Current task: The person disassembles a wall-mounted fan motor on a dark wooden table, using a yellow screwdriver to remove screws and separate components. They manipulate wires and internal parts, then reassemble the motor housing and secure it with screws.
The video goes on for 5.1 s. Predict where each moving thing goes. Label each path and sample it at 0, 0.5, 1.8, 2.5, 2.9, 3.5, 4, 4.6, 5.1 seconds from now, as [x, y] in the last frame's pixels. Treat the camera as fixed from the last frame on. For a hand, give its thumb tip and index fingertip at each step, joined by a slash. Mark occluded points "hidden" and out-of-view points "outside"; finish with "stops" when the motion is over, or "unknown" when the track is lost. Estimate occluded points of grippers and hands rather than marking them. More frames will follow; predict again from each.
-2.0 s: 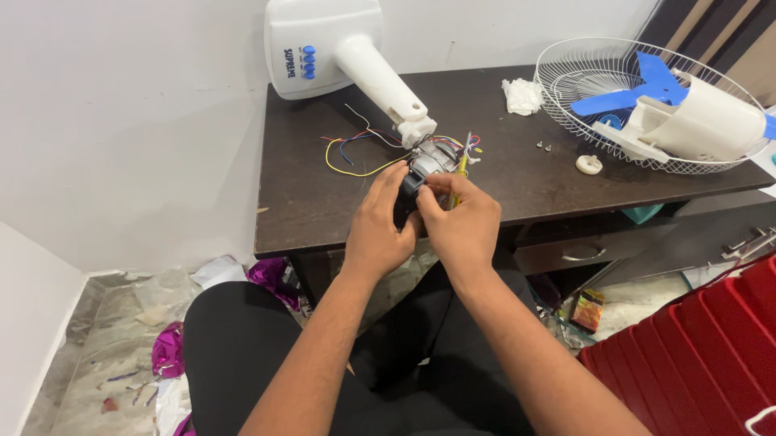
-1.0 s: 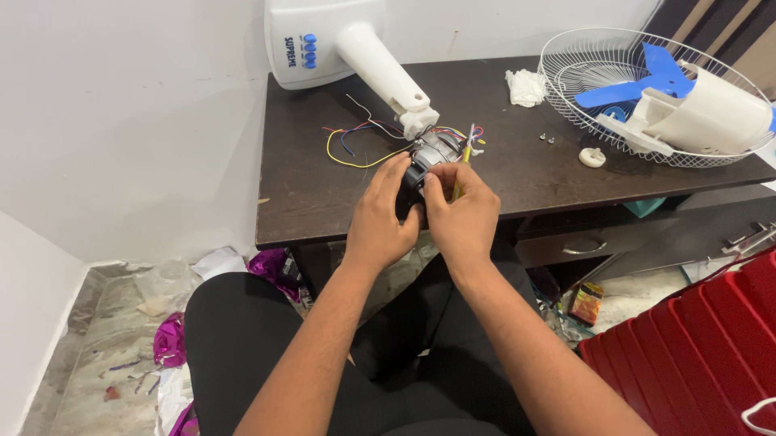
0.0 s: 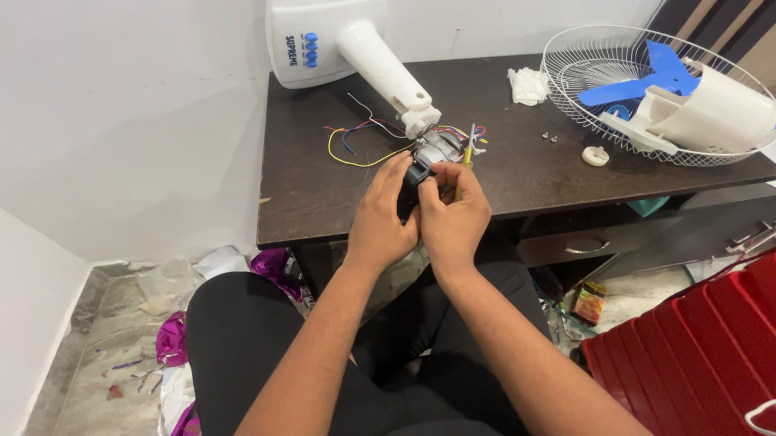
yellow screwdriver: [468, 155] [461, 150] [527, 159] [596, 169] [616, 184] [557, 194] [551, 166] [551, 153] [548, 153]
right hand: [429, 179]/[433, 170] [427, 178]/[432, 162] [484, 183]/[484, 171] [559, 189]/[561, 187] [572, 191]/[578, 185] [542, 211]/[549, 193] [542, 189]/[546, 170] [540, 178]/[543, 156] [542, 177]/[543, 159]

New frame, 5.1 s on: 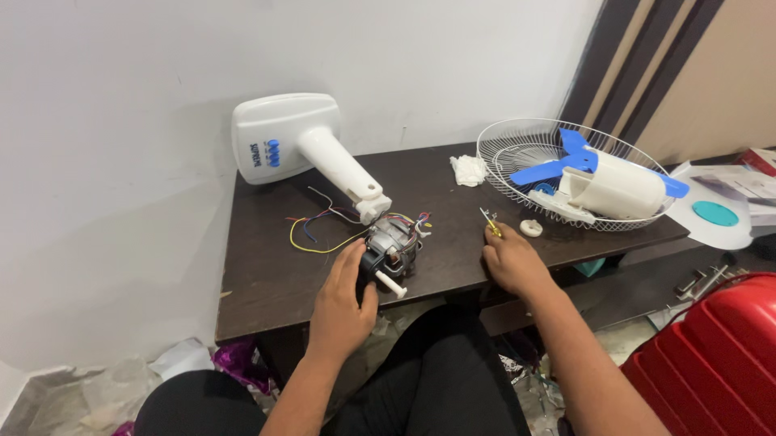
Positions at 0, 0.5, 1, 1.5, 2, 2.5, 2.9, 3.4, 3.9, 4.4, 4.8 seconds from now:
yellow screwdriver: [492, 226] [496, 263] [406, 327] [402, 310] [403, 309] [400, 307] [398, 305] [402, 302] [400, 306] stops
left hand: [369, 286]/[361, 242] [365, 285]/[359, 240] [360, 264]/[353, 241] [371, 274]/[367, 254] [370, 274]/[370, 255] [372, 274]/[363, 254] [371, 272]/[362, 252] [371, 272]/[361, 251] [373, 272]/[361, 251] [371, 273]/[369, 259] [374, 275]/[368, 258]
right hand: [489, 247]/[489, 231] [490, 290]/[472, 265] [417, 336]/[412, 336] [414, 306]/[398, 313] [414, 304]/[399, 316] [395, 311]/[402, 303] [406, 302]/[418, 307] [410, 299]/[415, 306] [408, 310]/[410, 314] [405, 311]/[408, 316] [408, 309]/[413, 310]

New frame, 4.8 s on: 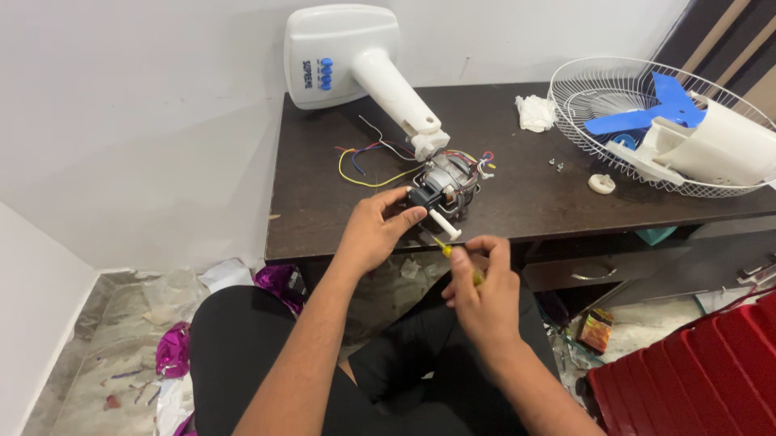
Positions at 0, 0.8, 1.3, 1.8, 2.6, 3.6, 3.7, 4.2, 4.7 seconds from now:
yellow screwdriver: [447, 251] [454, 260] [481, 257] [481, 202] [476, 206] stops
small metal screw: hidden hidden hidden hidden hidden [423, 233] [428, 238] [500, 225] [559, 212]
left hand: [424, 211]/[417, 193] [424, 210]/[414, 192] [425, 207]/[416, 189] [424, 209]/[415, 190] [423, 210]/[417, 185] stops
right hand: [457, 250]/[461, 251] [447, 259]/[455, 249] [482, 263]/[493, 249] [476, 210]/[492, 185] [417, 227]/[430, 220] [427, 238]/[438, 237] [430, 239]/[443, 240] [503, 231]/[519, 224] [568, 212]/[568, 204]

